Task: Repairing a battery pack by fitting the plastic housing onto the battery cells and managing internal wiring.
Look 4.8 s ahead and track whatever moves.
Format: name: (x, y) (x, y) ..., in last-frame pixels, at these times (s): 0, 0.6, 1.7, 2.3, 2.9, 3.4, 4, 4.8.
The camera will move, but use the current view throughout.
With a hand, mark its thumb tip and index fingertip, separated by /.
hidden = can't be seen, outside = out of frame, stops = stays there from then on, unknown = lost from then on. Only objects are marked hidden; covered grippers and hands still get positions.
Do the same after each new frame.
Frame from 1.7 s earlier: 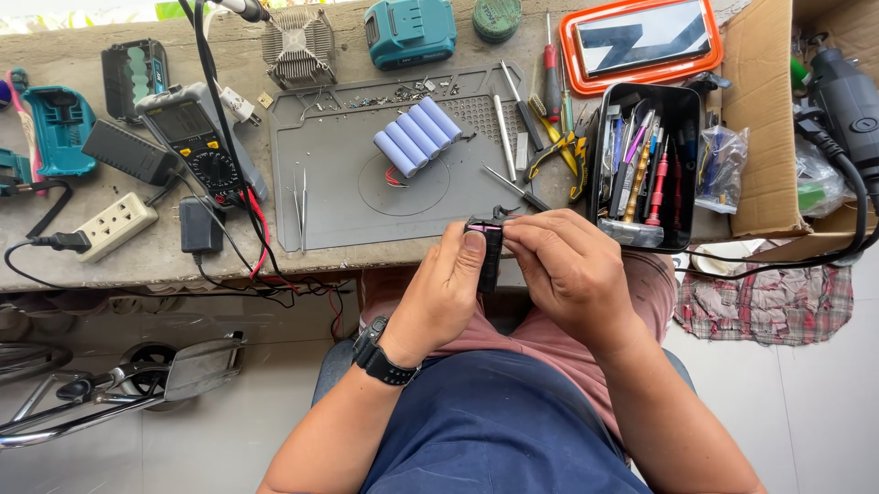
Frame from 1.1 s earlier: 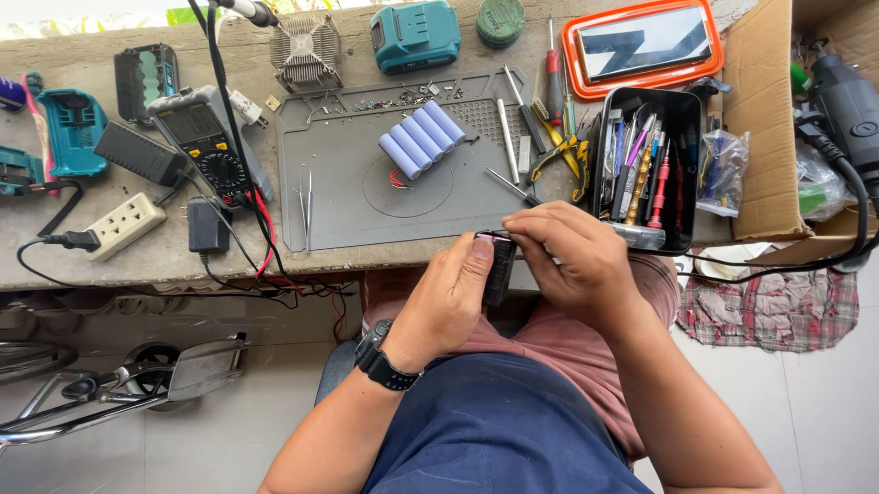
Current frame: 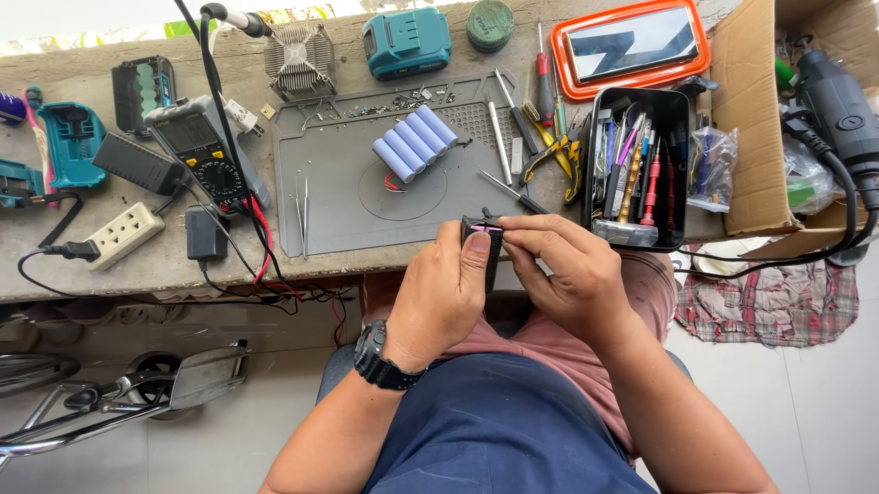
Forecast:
black-wrapped battery pack with wire lead: (489, 250) (483, 254) (480, 272) (475, 268) (479, 241) (437, 251) (437, 259) (435, 269)
strip of black electrical tape: hidden hidden (505, 247) (520, 249) (515, 248) (528, 224) (533, 260) (497, 249)
left hand: (480, 236)/(470, 249) (470, 236)/(469, 248) (477, 247)/(504, 279) (489, 297)/(491, 242) (489, 259)/(475, 208) (407, 260)/(454, 205) (420, 281)/(466, 226) (435, 266)/(452, 240)
right hand: (509, 236)/(504, 240) (508, 236)/(505, 239) (504, 258)/(508, 250) (540, 232)/(530, 235) (521, 245)/(523, 251) (583, 211)/(588, 220) (686, 292)/(597, 269) (498, 245)/(483, 233)

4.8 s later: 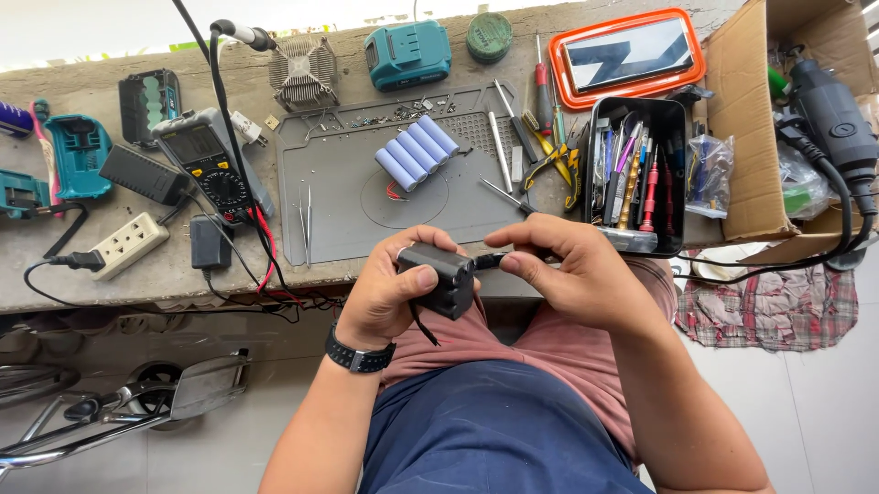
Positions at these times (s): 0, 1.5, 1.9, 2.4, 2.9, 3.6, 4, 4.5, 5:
black-wrapped battery pack with wire lead: (439, 277) (431, 259) (449, 263) (452, 272) (451, 281) (444, 282) (463, 270) (428, 266) (406, 273)
strip of black electrical tape: (500, 257) (526, 249) (529, 259) (512, 265) (498, 277) (509, 283) (518, 279) (531, 270) (524, 269)
left hand: (439, 274)/(455, 249) (415, 245)/(440, 213) (425, 242)/(451, 227) (433, 233)/(457, 237) (439, 225)/(460, 249) (447, 228)/(472, 251) (394, 226)/(472, 237) (430, 252)/(448, 234) (382, 257)/(436, 241)
right hand: (502, 253)/(487, 241) (600, 244)/(580, 232) (554, 271)/(588, 258) (479, 278)/(480, 252) (480, 287)/(500, 286) (498, 277)/(519, 277) (514, 265)/(535, 273) (533, 270)/(554, 277) (575, 280)/(576, 272)

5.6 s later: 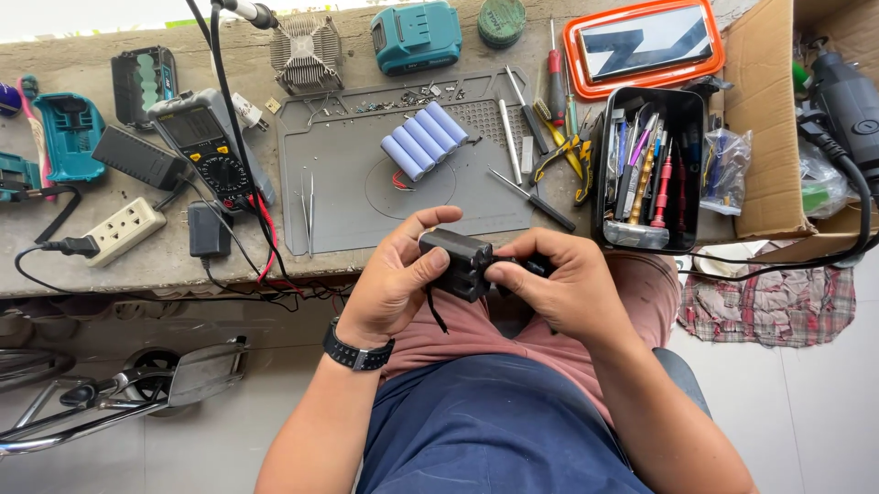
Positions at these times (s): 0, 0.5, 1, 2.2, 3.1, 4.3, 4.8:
black-wrapped battery pack with wire lead: (456, 262) (473, 250) (467, 253) (446, 273) (455, 266) (456, 270) (479, 273)
strip of black electrical tape: (533, 266) (520, 280) (529, 272) (516, 257) (510, 286) (518, 287) (530, 293)
left hand: (448, 254)/(459, 215) (485, 266)/(476, 215) (485, 265)/(466, 215) (434, 233)/(457, 232) (481, 306)/(453, 223) (458, 262)/(471, 219) (466, 233)/(491, 241)
right hand: (490, 271)/(494, 252) (481, 272)/(478, 274) (507, 252)/(506, 260) (515, 271)/(501, 235) (481, 278)/(477, 269) (490, 288)/(488, 283) (495, 287)/(493, 289)

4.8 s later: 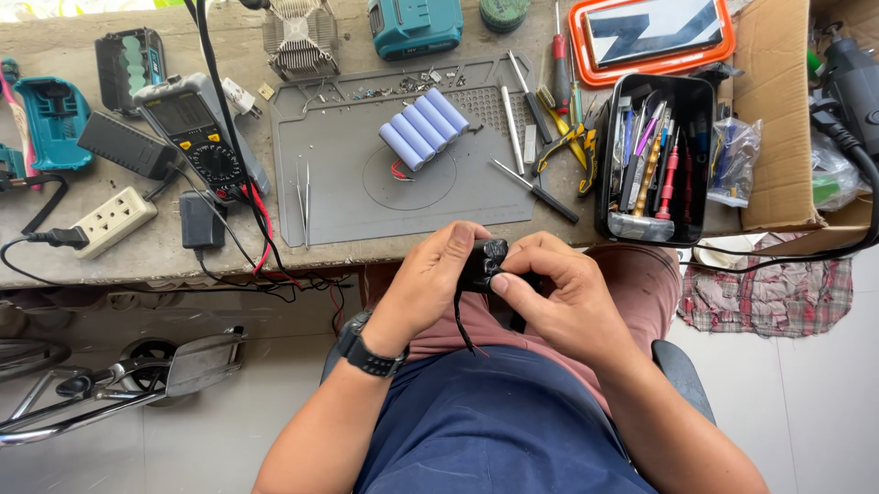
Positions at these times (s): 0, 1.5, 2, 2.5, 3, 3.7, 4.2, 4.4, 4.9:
black-wrapped battery pack with wire lead: (479, 265) (491, 250) (476, 250) (408, 246) (433, 256) (418, 266) (418, 282) (454, 274) (493, 257)
strip of black electrical tape: (532, 285) (544, 272) (546, 258) (560, 247) (526, 302) (523, 277) (514, 245) (540, 260) (606, 220)
left hand: (466, 224)/(491, 232) (505, 237)/(512, 212) (512, 281)/(503, 205) (413, 290)/(437, 209) (411, 194)/(443, 227) (419, 208)/(435, 237) (429, 232)/(462, 231) (460, 230)/(483, 231) (500, 270)/(514, 214)
right hand: (496, 280)/(494, 282) (554, 230)/(537, 242) (502, 261)/(542, 266) (527, 248)/(550, 235) (510, 283)/(488, 293) (476, 271)/(512, 278) (492, 247)/(480, 220) (506, 260)/(494, 230) (588, 212)/(589, 187)

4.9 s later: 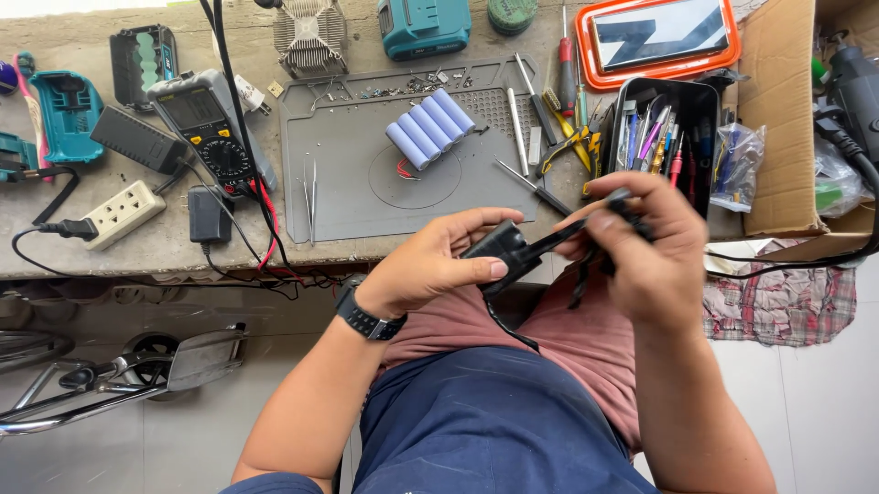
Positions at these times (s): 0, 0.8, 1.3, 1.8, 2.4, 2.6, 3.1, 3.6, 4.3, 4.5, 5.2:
black-wrapped battery pack with wire lead: (499, 257) (457, 251) (439, 254) (388, 200) (421, 230) (470, 268) (608, 290) (550, 283) (553, 277) (551, 279) (493, 250)
strip of black electrical tape: (611, 222) (587, 221) (513, 272) (491, 302) (840, 228) (733, 216) (669, 231) (623, 235) (580, 232) (613, 217) (728, 125)
left hand: (506, 270)/(520, 214) (454, 224)/(486, 220) (436, 199)/(468, 222) (331, 171)/(377, 177) (426, 203)/(417, 201) (480, 241)/(487, 209) (647, 289)/(645, 257) (591, 259)/(607, 222) (580, 267)/(591, 226) (597, 271)/(604, 217) (514, 217)/(521, 202)
right hand: (594, 214)/(595, 190) (585, 225)/(569, 187) (487, 271)/(484, 257) (465, 299)/(461, 294) outside (690, 168)/(690, 208) (658, 201)/(637, 156) (613, 236)/(618, 210) (596, 231)/(582, 206) (589, 223)/(622, 161) (746, 88)/(739, 76)

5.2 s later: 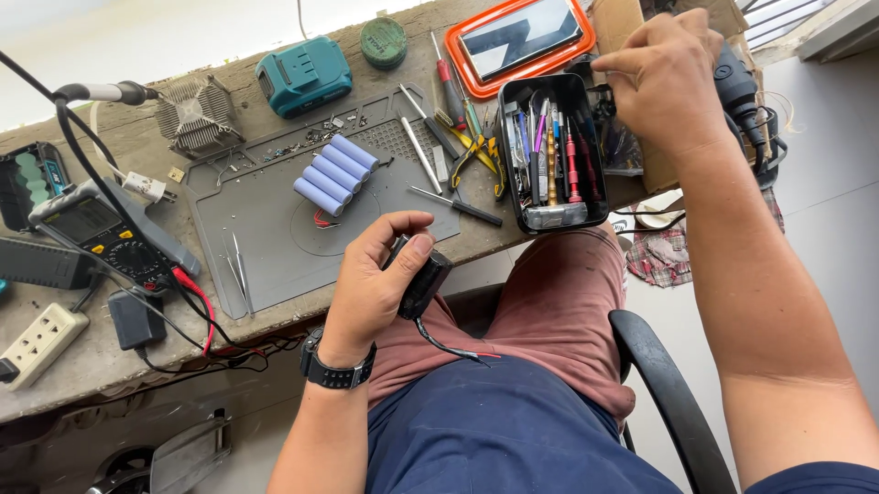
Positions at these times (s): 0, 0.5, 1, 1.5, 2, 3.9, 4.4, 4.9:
black-wrapped battery pack with wire lead: (418, 276) (426, 268) (427, 264) (428, 262) (423, 252) (412, 225) (423, 232) (423, 233)
strip of black electrical tape: (602, 102) (593, 93) (582, 82) stops
left hand: (426, 239)/(432, 223) (413, 228)/(436, 215) (455, 286)/(398, 207) (456, 284)/(408, 214) (435, 249)/(409, 211) (387, 231)/(405, 191) (394, 239)/(411, 193) (396, 241)/(406, 194)
right hand: (604, 67)/(595, 58) (593, 86)/(583, 67) (457, 276)/(451, 236) (456, 271)/(455, 234) (464, 254)/(449, 230) unknown

